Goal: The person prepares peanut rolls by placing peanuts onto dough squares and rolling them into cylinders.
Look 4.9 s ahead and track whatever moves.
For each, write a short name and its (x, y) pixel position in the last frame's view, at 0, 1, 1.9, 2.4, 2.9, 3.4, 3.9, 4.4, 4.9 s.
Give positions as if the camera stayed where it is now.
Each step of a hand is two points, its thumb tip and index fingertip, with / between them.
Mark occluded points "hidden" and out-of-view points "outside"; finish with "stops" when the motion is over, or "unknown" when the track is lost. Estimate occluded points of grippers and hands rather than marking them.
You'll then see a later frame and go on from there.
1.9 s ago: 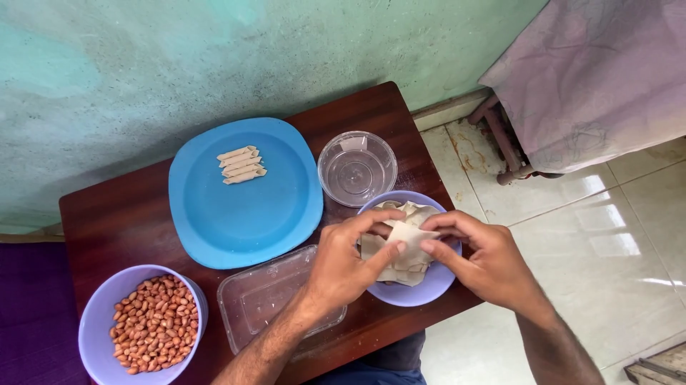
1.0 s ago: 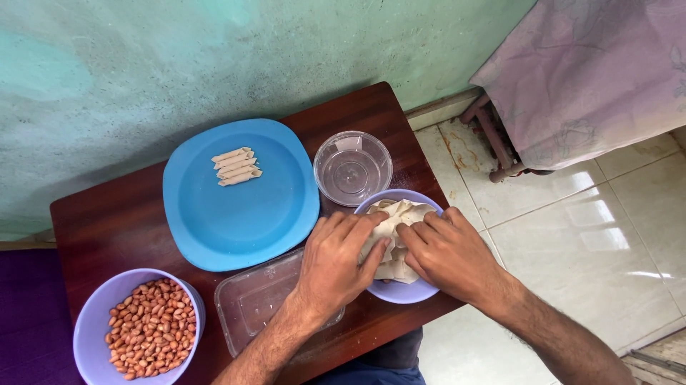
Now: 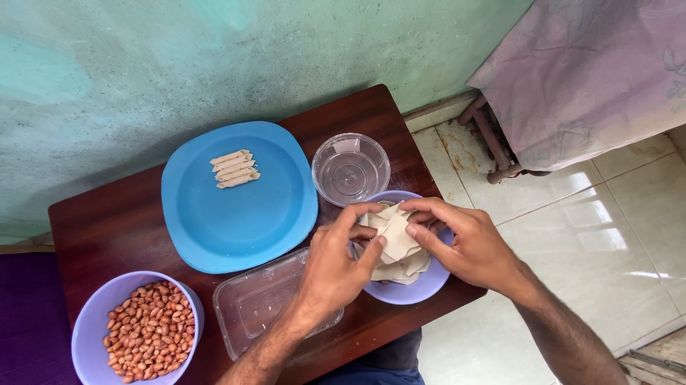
pale dough square: (400, 235) (423, 231) (430, 221) (433, 227) (387, 247) (377, 239) stops
left hand: (383, 244)/(388, 205) (368, 244)/(369, 212) (369, 245)/(371, 217) (390, 247)/(383, 215) (385, 243)/(384, 236) (373, 231)/(375, 229) stops
right hand: (413, 228)/(401, 205) (439, 220)/(431, 206) (448, 209)/(446, 196) (448, 223)/(447, 200) (423, 237)/(414, 229) (394, 265)/(406, 258) (401, 256)/(403, 257) (403, 262)/(405, 257) (405, 256)/(403, 254)

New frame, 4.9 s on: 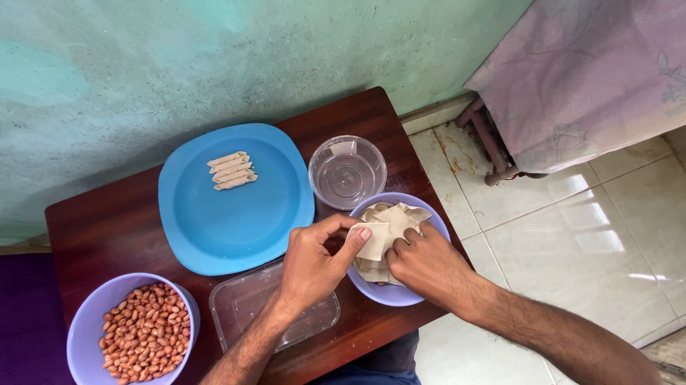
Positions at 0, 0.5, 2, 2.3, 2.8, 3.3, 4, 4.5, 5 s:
pale dough square: (371, 240) (371, 240) (359, 237) (357, 236) (354, 260) (295, 345) (263, 334) (253, 327) (256, 347)
left hand: (366, 231)/(368, 230) (366, 231)/(368, 232) (356, 228)/(357, 219) (362, 239)/(353, 212) (356, 271)/(349, 232) (295, 344)/(291, 342) (255, 343)/(237, 321) (250, 339)/(228, 313) (234, 342)/(227, 358)
right hand: (401, 259)/(400, 257) (397, 259)/(396, 257) (403, 243)/(390, 230) (404, 274)/(383, 244) (390, 262)/(381, 224) (295, 340)/(296, 323) (269, 326)/(271, 321) (252, 342)/(253, 330) (269, 336)/(271, 338)

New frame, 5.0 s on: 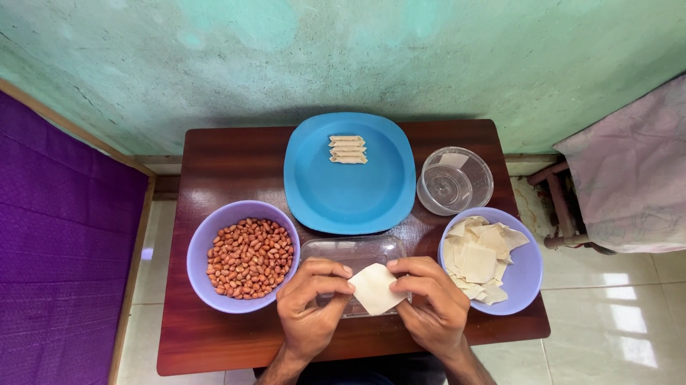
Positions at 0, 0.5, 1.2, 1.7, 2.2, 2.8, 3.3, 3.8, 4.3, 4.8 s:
pale dough square: (376, 289) (379, 292) (382, 287) (367, 280) (374, 283) (356, 288) (345, 281) (342, 282) stops
left hand: (353, 280)/(351, 289) (357, 279)/(355, 287) (368, 289)/(374, 290) (361, 291)/(362, 285) (377, 311)/(365, 303) (349, 299)/(349, 300) (350, 299)/(339, 294) (346, 296)/(348, 276) (316, 337)/(310, 333) (196, 248)/(207, 234)
right hand: (387, 284)/(394, 285) (391, 281)/(383, 280) (386, 272)/(382, 276) (376, 281)/(374, 269) (385, 266)/(382, 258) (364, 276)/(361, 266) (347, 268)/(344, 261) (267, 289)/(236, 264) (261, 244)/(256, 253) (263, 254)/(249, 257)

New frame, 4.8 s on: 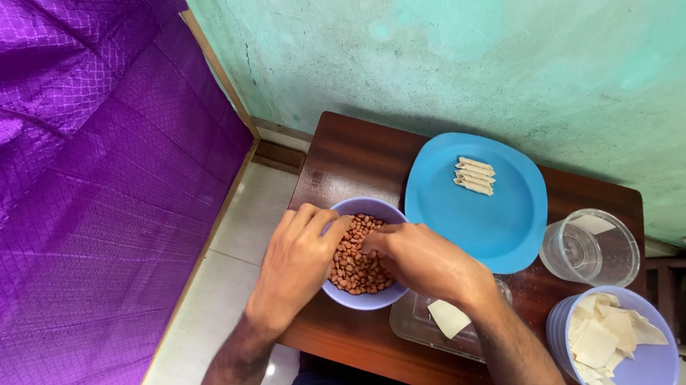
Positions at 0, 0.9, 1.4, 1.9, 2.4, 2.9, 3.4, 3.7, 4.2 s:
pinch of peanuts: hidden hidden (376, 238) (383, 230) (386, 226) (392, 224) (393, 230) (394, 234) (394, 240)
left hand: (330, 233)/(347, 224) (346, 228)/(358, 221) (350, 240)/(360, 232) (351, 249)/(358, 247) (351, 242)/(364, 231) (353, 249)/(360, 258) (355, 239)/(368, 234) (362, 247)/(373, 243) (373, 255)/(371, 235)
right hand: (387, 260)/(371, 257) (375, 242)/(366, 243) (376, 234)/(368, 230) (390, 230)/(374, 226) (393, 229)/(381, 227) (392, 224)/(387, 224) (394, 224)/(401, 233) (396, 222)/(407, 235) (401, 238)/(390, 237)

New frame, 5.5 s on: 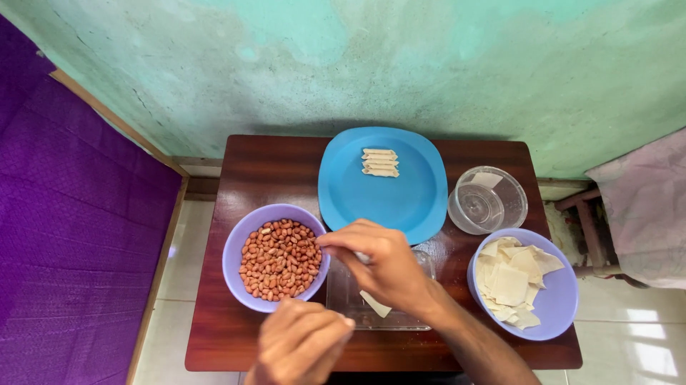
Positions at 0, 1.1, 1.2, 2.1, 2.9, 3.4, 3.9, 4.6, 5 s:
pale dough square: (376, 304) (385, 290) (384, 290) stops
left hand: (352, 328)/(349, 322) (382, 316)/(380, 307) (382, 316)/(380, 306) (380, 313)/(378, 308) (381, 310)/(379, 306) (380, 306)/(378, 304) stops
right hand: (327, 251)/(317, 241) (386, 313)/(382, 302) (390, 310)/(382, 300) (386, 317)/(385, 308) (386, 316)/(384, 307) (389, 314)/(386, 306) (387, 310)/(386, 303) stops

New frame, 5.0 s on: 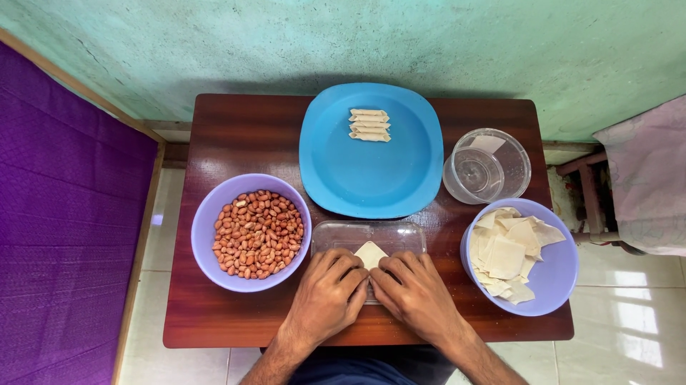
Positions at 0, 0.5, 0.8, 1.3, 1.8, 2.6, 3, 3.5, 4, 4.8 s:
left hand: (366, 276)/(364, 273) (365, 276)/(364, 273) (365, 276)/(366, 271) (365, 275)/(366, 270) (365, 275)/(366, 271) (366, 273)/(367, 270) (365, 272)/(366, 269) (367, 269)/(367, 265) stops

